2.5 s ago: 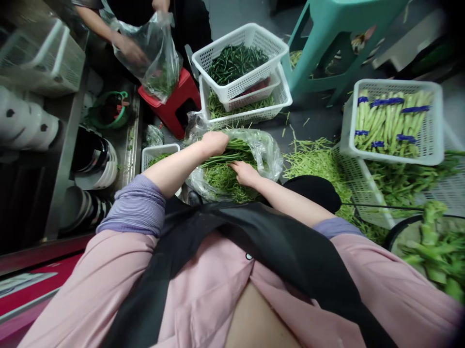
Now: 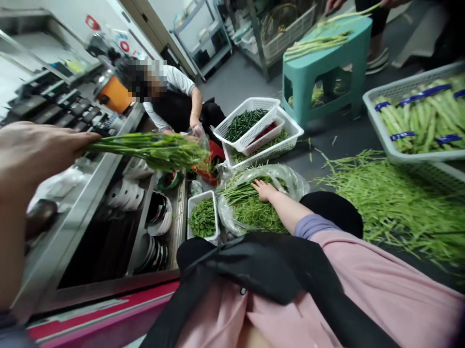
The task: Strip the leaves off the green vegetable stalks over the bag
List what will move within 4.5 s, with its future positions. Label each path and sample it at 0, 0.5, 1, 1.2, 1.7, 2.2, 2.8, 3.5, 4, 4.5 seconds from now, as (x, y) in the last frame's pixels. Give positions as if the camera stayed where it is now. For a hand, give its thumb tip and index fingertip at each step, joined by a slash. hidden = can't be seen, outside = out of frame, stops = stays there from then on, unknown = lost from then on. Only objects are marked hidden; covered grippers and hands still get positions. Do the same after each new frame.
bunch of leafy green stalks: (151, 150) (196, 176) (231, 212) (229, 210) (225, 203) (196, 217) (186, 222) (191, 219) (195, 217) (208, 218)
left hand: (87, 147)/(99, 138) (191, 227)/(195, 214) (216, 253)/(232, 240) (217, 256)/(234, 239) (219, 252)/(230, 235) (196, 261)/(207, 249) (190, 256)/(203, 248) unknown
right hand: (263, 197)/(252, 185) (248, 210)/(239, 207) (264, 221)/(262, 220) (250, 223)/(256, 222) (250, 217)/(256, 221) (267, 212)/(267, 215) (241, 219)/(242, 219) (227, 207)/(230, 202) (275, 206)/(276, 203) (234, 202)/(239, 196)

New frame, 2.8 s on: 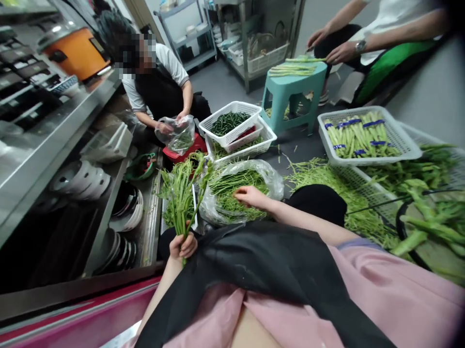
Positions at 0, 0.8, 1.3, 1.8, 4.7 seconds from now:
bunch of leafy green stalks: (180, 201) (186, 198) (190, 196) (205, 196) (206, 209)
right hand: (235, 199)/(236, 199) (235, 178)/(236, 175) (259, 192)/(260, 190) (237, 176)/(239, 174) unknown

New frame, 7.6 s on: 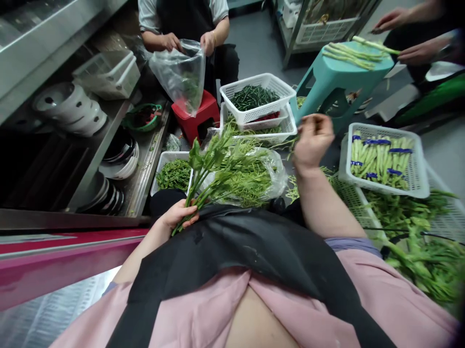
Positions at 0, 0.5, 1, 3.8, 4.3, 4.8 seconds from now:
right hand: (284, 129)/(273, 123) (290, 130)/(279, 130) (254, 152)/(249, 150) (241, 160)/(244, 160) (243, 163)/(245, 163) (256, 170)/(255, 167)

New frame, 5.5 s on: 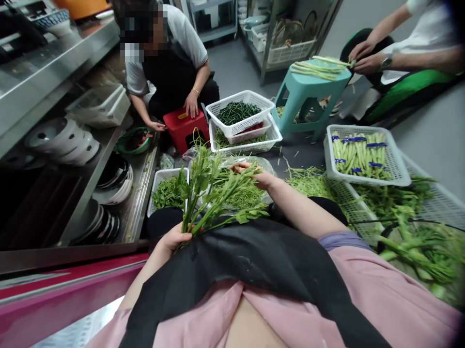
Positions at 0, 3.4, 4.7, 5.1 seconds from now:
bunch of leafy green stalks: (209, 195) hidden hidden (188, 192)

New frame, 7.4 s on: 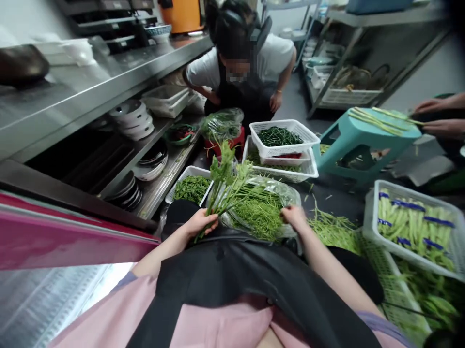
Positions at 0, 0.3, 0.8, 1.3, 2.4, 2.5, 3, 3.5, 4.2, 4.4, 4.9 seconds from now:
bunch of leafy green stalks: (224, 186) (237, 185) (249, 193) (251, 192) (240, 188) (234, 188) (230, 190) (226, 192) (228, 187) (230, 189) (227, 191)
left hand: (219, 216)/(216, 222) (221, 216)/(221, 212) (221, 214)/(226, 202) (223, 214)/(226, 204) (226, 217)/(224, 217) (222, 217)/(218, 221) unknown

